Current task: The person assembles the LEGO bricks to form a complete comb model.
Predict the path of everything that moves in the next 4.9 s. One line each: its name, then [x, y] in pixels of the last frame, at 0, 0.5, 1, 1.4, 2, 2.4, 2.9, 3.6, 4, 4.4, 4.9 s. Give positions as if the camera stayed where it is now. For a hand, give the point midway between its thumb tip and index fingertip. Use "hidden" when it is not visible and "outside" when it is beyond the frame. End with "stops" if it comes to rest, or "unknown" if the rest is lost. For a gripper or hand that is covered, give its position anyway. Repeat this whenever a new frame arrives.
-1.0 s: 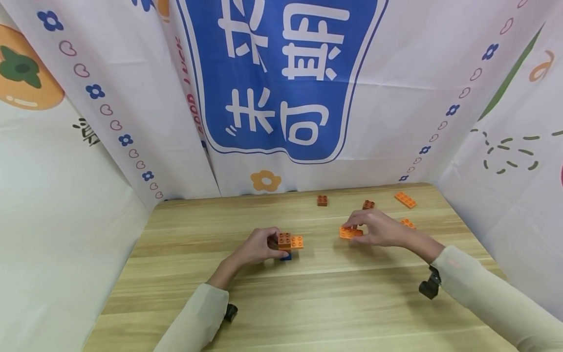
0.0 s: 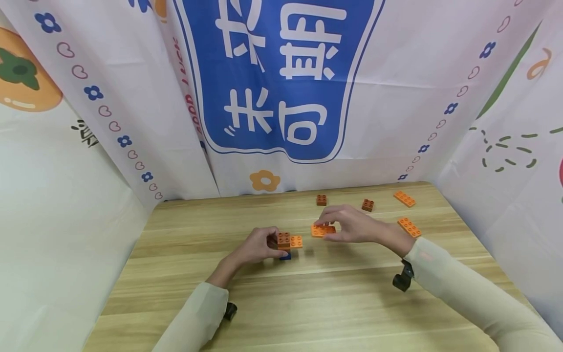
orange 2x4 LEGO plate: [324, 231] [311, 231] [300, 232] [294, 233] [290, 234] stops
right hand: [311, 232] [298, 233] [288, 235] [282, 237] [277, 237] [276, 237] [276, 237] [277, 237] [276, 237] [277, 237] [279, 233]

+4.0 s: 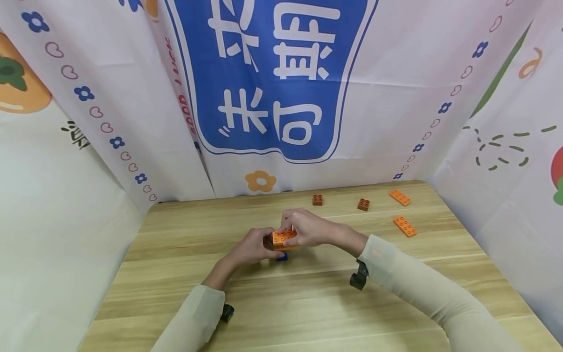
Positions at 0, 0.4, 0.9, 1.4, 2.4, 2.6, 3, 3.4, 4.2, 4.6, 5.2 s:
right hand: [272, 238] [272, 238] [275, 233] [287, 220] [307, 204] [309, 203] [310, 201] [309, 202] [308, 204] [311, 206] [307, 210]

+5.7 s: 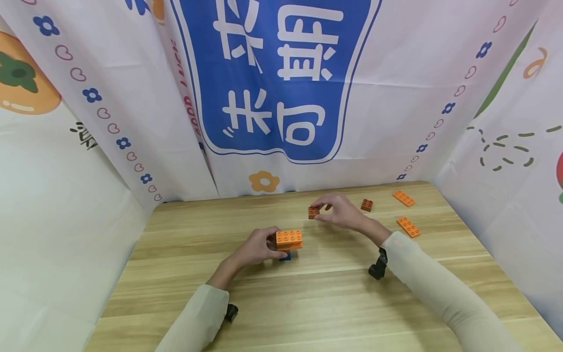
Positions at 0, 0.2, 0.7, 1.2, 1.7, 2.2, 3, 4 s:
brown 2x2 LEGO brick: [314, 212] [311, 213] [303, 217] [295, 222] [288, 227] [283, 233] stops
right hand: [304, 213] [301, 214] [293, 218] [286, 224] [278, 230] [275, 234] stops

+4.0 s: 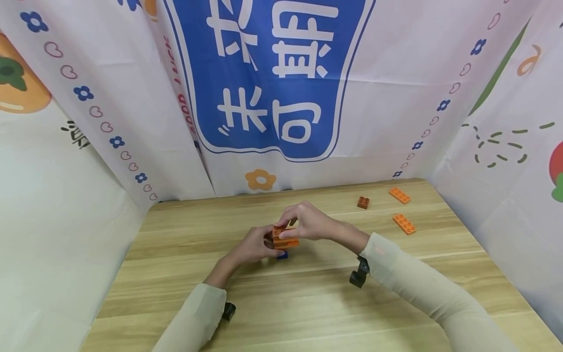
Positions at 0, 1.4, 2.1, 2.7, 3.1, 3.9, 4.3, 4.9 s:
right hand: [270, 232] [282, 229] [309, 226] [332, 225] [349, 224] [374, 224] [380, 224] [387, 223]

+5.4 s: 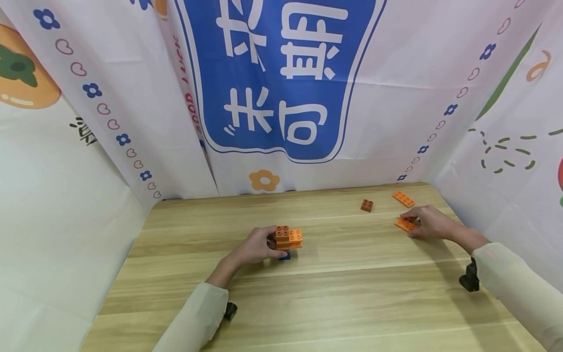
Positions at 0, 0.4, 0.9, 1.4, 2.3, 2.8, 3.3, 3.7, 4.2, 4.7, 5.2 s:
orange 2x4 LEGO plate: [406, 225] [405, 225] [400, 222] [387, 221] [358, 221] [342, 222] [328, 225] [318, 225] [306, 226] [297, 225] [291, 228]
right hand: [395, 226] [393, 226] [388, 222] [375, 222] [346, 223] [331, 225] [317, 227] [307, 228] [295, 229] [286, 229] [280, 230]

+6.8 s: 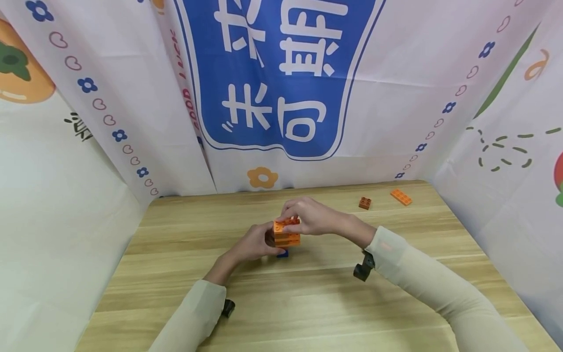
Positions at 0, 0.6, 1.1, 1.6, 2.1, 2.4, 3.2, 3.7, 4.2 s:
right hand: [272, 226] [272, 226] [272, 226] [284, 222] [305, 219] [314, 217] [339, 210] [348, 208] [353, 206]

